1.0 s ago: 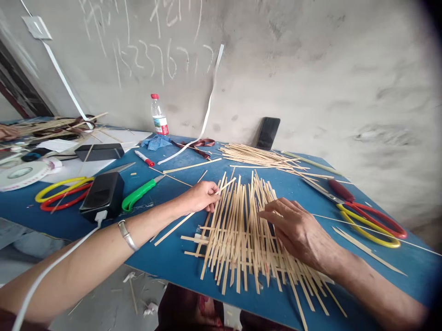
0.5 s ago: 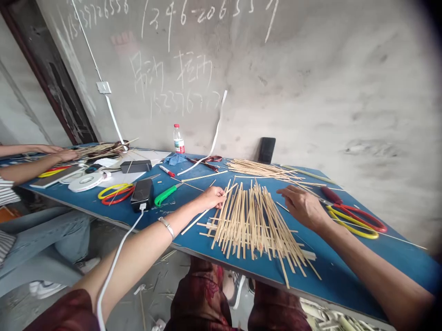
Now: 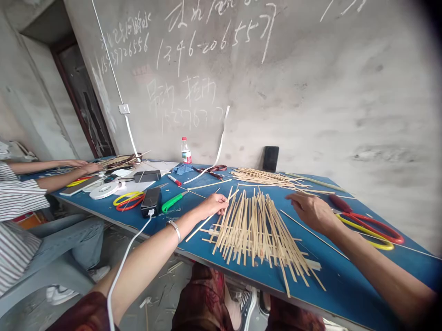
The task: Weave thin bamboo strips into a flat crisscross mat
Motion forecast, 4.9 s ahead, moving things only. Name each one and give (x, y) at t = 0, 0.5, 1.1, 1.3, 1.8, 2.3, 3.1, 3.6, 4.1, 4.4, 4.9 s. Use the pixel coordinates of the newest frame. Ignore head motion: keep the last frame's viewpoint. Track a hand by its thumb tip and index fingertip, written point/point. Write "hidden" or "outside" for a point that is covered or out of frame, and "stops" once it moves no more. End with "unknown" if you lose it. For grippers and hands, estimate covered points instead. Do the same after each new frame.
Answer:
flat bamboo strip: (276, 242) (276, 242) (276, 242) (276, 242) (276, 242) (273, 235) (270, 232) (270, 233) (270, 233) hidden hidden
right hand: (294, 201)/(284, 199) (292, 205)/(282, 205) (285, 212)/(284, 217) (279, 213)/(276, 212) (289, 306)/(282, 239) (286, 287)/(281, 239) (279, 271)/(274, 237) (291, 277)/(284, 246) (276, 271)/(272, 244) (253, 261)/(250, 240) (242, 263)/(241, 241)

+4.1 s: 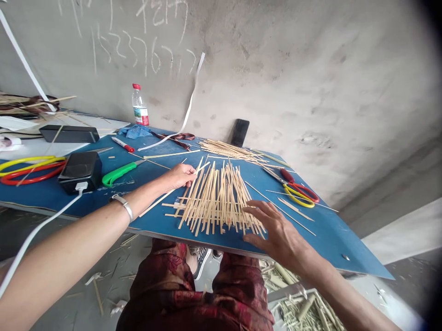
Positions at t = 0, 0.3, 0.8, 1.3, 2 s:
right hand: (242, 235)/(240, 212) (221, 229)/(219, 211) (211, 233)/(211, 212) (208, 230)/(204, 213) (203, 232)/(204, 210)

